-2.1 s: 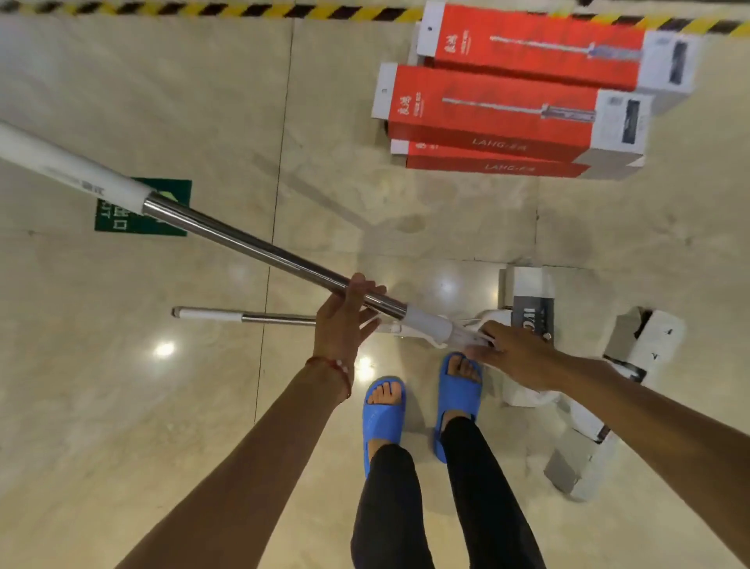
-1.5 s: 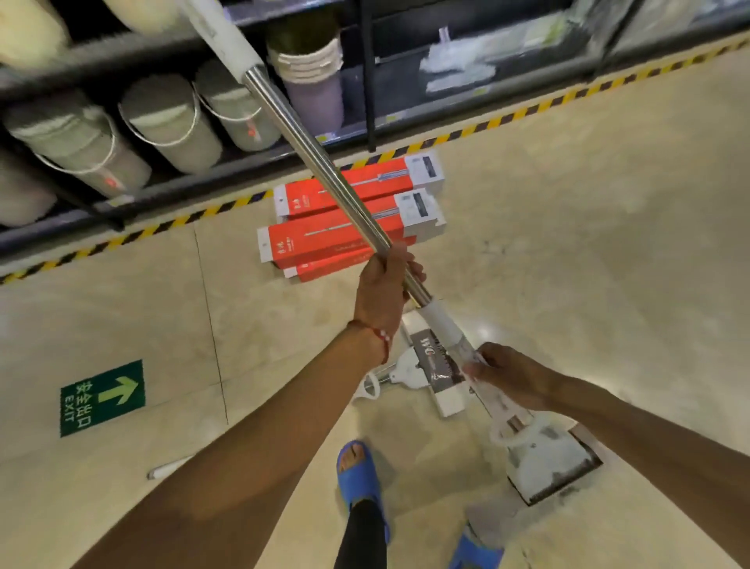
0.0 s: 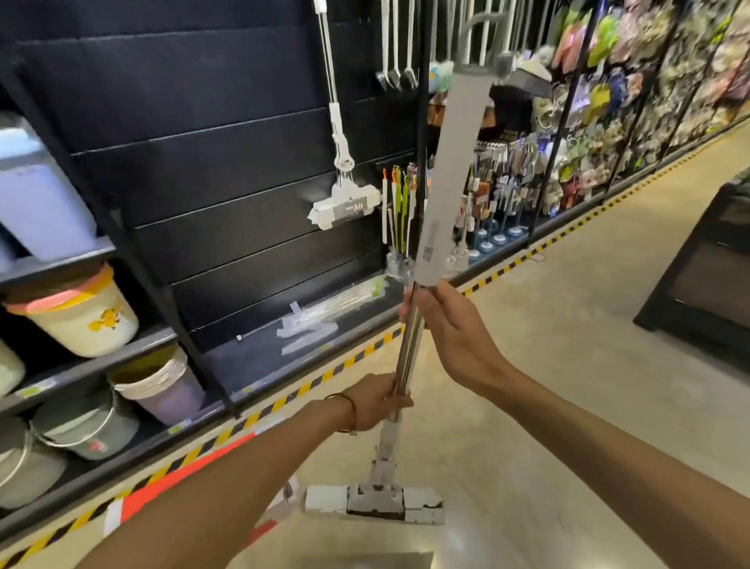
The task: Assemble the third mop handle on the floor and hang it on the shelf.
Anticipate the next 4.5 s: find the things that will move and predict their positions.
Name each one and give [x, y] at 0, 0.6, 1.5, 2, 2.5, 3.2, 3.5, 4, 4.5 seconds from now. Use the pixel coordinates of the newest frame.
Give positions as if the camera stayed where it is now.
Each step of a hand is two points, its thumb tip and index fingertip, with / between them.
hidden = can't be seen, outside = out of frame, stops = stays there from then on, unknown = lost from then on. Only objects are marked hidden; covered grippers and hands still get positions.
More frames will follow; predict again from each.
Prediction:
white mop with steel handle: [407, 358] [459, 220] [403, 129] [379, 81] [369, 56] [366, 63] [356, 59] [340, 56] [339, 61]
left hand: [411, 397]/[404, 399] [420, 130]/[427, 129] [393, 53]/[394, 56] outside outside outside outside outside outside
right hand: [416, 283]/[403, 300] [437, 179]/[431, 190] [392, 88]/[383, 96] [365, 27]/[360, 39] outside/[353, 5] [352, 0]/[347, 14] [344, 9]/[340, 16] [327, 26]/[332, 19] [329, 30]/[331, 21]

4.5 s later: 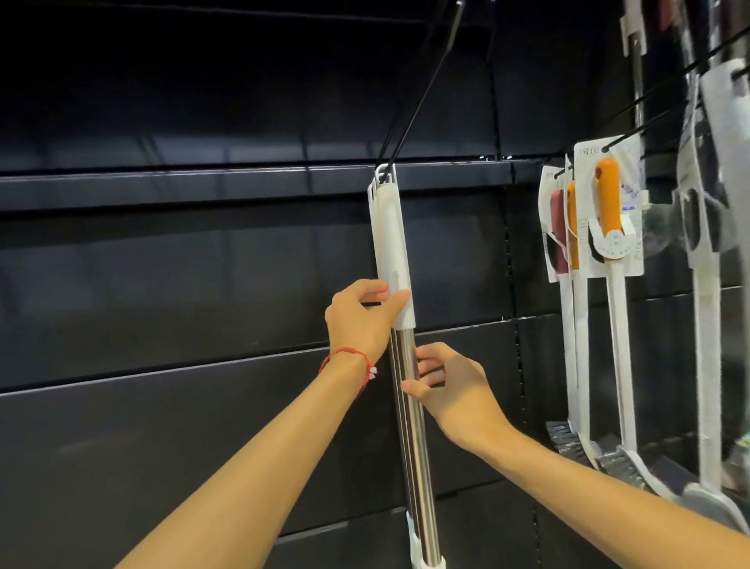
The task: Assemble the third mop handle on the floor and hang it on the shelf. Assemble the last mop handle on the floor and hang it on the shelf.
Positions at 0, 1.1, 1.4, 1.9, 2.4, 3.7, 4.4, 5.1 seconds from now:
white mop with steel handle: [423, 493] outside stops
right hand: [405, 379]/[415, 353] outside unknown

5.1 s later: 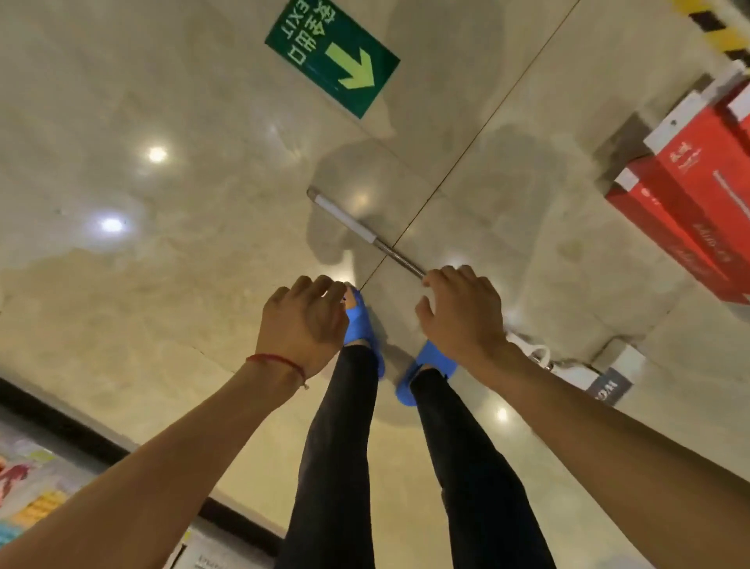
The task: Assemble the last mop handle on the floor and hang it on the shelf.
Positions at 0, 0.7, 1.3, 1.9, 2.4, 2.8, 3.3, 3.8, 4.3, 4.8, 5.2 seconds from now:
white mop with steel handle: [422, 276] [412, 274] [452, 304] [580, 322] outside outside hidden hidden hidden hidden hidden
left hand: [328, 318]/[334, 302] [353, 279]/[351, 274] [402, 257]/[403, 257] [616, 266]/[637, 275] unknown
right hand: [426, 297]/[428, 287] [409, 277]/[417, 270] [445, 303]/[452, 314] [587, 328]/[586, 344] outside unknown

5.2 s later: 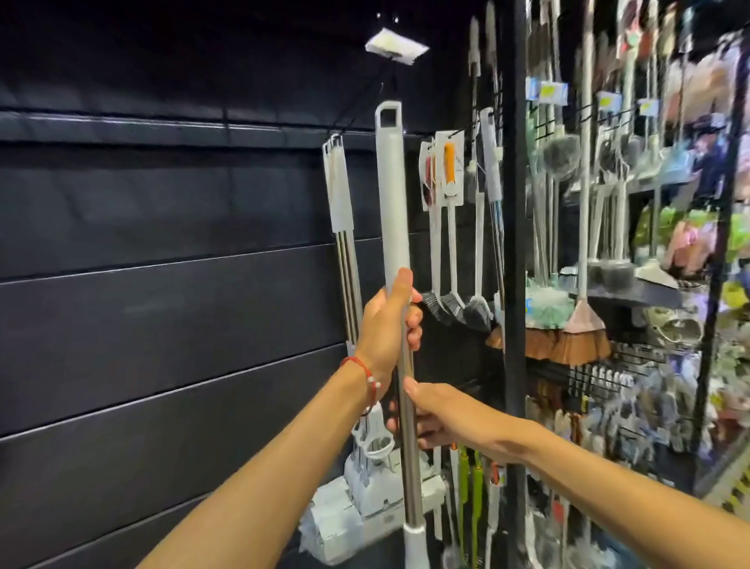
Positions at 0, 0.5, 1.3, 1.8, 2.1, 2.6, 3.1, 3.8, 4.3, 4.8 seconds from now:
white mop with steel handle: [411, 475] [425, 349] [401, 321] [408, 318] [398, 318] [377, 322] [366, 318] [372, 320] stops
left hand: [408, 270]/[418, 303] [416, 196]/[422, 223] [402, 189]/[407, 215] [400, 183]/[406, 208] [388, 190]/[396, 214] [370, 208]/[357, 212] [359, 213]/[347, 217] [348, 289]/[342, 280] [347, 502]/[330, 488] outside
right hand: [401, 377]/[389, 412] [416, 273]/[411, 288] [400, 264]/[391, 274] [403, 259]/[395, 270] [394, 261]/[389, 272] [372, 270]/[369, 273] [359, 271]/[359, 269] [371, 294]/[370, 289] [379, 452]/[374, 445] outside

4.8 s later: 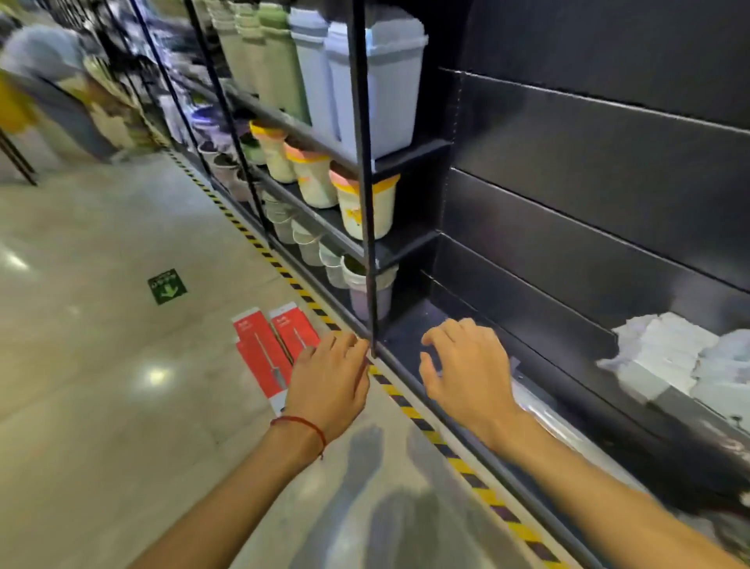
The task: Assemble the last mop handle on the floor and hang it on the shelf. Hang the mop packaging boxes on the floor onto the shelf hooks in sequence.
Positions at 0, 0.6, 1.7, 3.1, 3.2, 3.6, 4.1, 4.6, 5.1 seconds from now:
red and white mop box: [265, 358] [265, 358] [265, 358] [260, 355] [259, 356] [255, 364] [244, 352] [233, 307] [207, 278]
left hand: [362, 367]/[360, 355] [189, 372]/[189, 360] [176, 280]/[186, 278] [258, 350]/[255, 367] [259, 354]/[257, 365] [248, 346]/[249, 365] [233, 335]/[236, 352] [226, 291]/[231, 300] [208, 236]/[222, 247]
right hand: [426, 356]/[431, 352] [253, 353]/[260, 347] [206, 285]/[213, 284] [267, 356]/[279, 351] [264, 359]/[277, 353] [260, 346]/[265, 351] [251, 335]/[256, 339] [246, 274]/[254, 285] [224, 247]/[239, 260]

